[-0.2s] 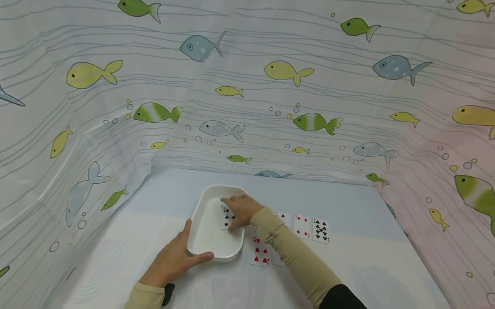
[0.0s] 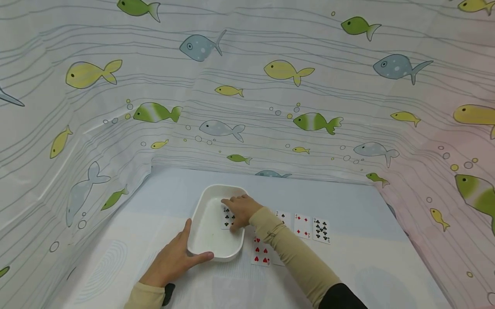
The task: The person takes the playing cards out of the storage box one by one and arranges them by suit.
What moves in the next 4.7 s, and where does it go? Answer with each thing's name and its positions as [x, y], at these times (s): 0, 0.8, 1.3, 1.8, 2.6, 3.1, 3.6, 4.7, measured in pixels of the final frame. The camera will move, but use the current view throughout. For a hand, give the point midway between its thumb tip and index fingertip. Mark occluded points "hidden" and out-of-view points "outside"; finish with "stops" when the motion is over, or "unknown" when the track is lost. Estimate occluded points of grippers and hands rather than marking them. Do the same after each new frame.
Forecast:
six of clubs playing card: [229, 217] [229, 218] [228, 215] [230, 215] [238, 209] [253, 215] [272, 225] [312, 247]
right hand: [221, 216] [220, 217] [219, 215] [220, 215] [229, 210] [243, 216] [263, 226] [304, 246]

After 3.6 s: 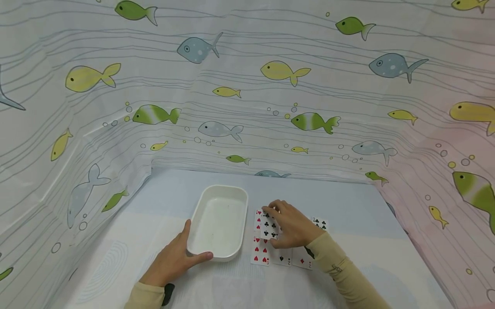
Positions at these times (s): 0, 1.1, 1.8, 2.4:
six of clubs playing card: [270, 224] [310, 246] [323, 256] [323, 257]
right hand: [261, 225] [302, 246] [316, 256] [319, 265]

